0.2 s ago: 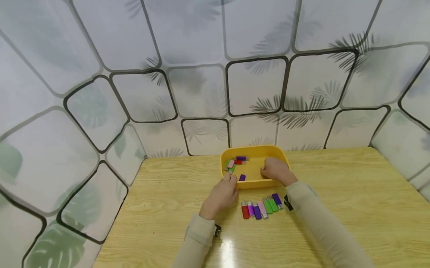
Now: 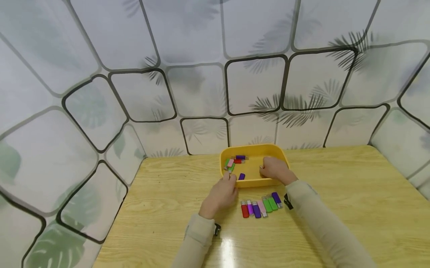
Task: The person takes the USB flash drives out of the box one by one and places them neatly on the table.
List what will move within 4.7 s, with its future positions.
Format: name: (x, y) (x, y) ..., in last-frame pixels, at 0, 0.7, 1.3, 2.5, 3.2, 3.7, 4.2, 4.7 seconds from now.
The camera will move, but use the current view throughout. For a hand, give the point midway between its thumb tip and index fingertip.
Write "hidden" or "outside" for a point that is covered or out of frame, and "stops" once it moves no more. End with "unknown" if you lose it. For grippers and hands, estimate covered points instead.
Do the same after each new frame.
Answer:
red USB flash drive: hidden (270, 160) (275, 190) (286, 214) (286, 220) stops
right hand: (263, 170) (267, 158) (271, 189) (280, 218) (284, 224) (282, 220) (280, 204) (264, 187)

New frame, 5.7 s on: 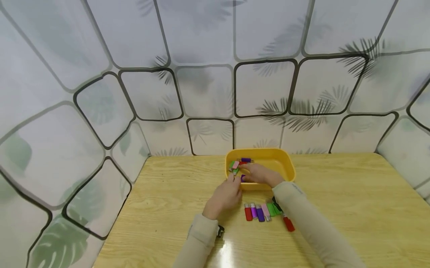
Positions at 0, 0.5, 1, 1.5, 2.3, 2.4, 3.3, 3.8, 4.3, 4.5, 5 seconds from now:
dark purple USB flash drive: (243, 179) (243, 179) (249, 173) (259, 172) (266, 195) (266, 201) (270, 231) (274, 238) (277, 231) (277, 227) (277, 226)
right hand: (240, 173) (244, 176) (252, 173) (262, 170) (267, 192) (266, 199) (267, 235) (271, 243) (273, 234) (274, 231) (275, 229)

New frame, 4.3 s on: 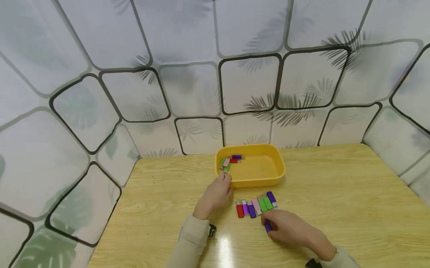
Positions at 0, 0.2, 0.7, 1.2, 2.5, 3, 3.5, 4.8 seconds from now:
right hand: (264, 230) (265, 226) (266, 224) (263, 226) (263, 223) (264, 207) (251, 178) (239, 167)

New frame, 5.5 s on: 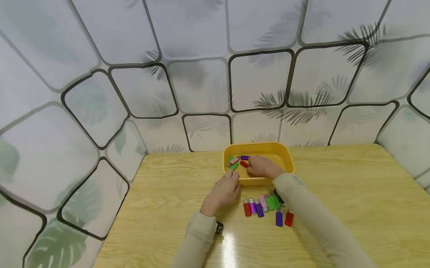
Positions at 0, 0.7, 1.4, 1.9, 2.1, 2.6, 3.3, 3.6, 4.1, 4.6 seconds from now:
red USB flash drive: (245, 165) (251, 164) (259, 205) (262, 227) (260, 227) (262, 227) (265, 220) stops
right hand: (250, 169) (254, 165) (265, 210) (266, 233) (263, 236) (260, 231) (261, 224) (262, 226) (263, 223) (266, 224)

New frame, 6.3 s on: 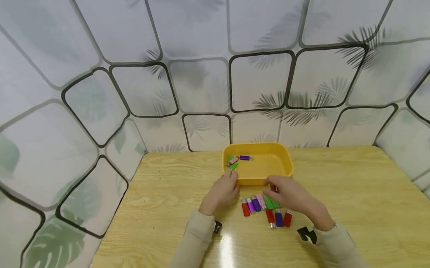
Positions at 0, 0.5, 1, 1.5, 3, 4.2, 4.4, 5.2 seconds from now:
dark purple USB flash drive: (245, 158) (245, 158) (245, 158) (245, 158) (247, 158) (263, 160) (265, 161) (252, 214)
right hand: (263, 190) (273, 183) (276, 181) (272, 180) (250, 161) (258, 162) (261, 164) (247, 217)

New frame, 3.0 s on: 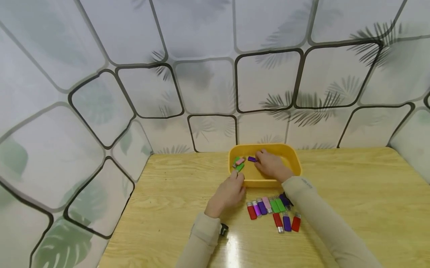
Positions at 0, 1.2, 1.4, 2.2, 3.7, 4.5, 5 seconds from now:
dark purple USB flash drive: (253, 159) (270, 162) (272, 163) (259, 217) (265, 224) (265, 222) (269, 221)
right hand: (256, 163) (265, 164) (268, 165) (254, 221) (261, 227) (279, 208) (267, 230)

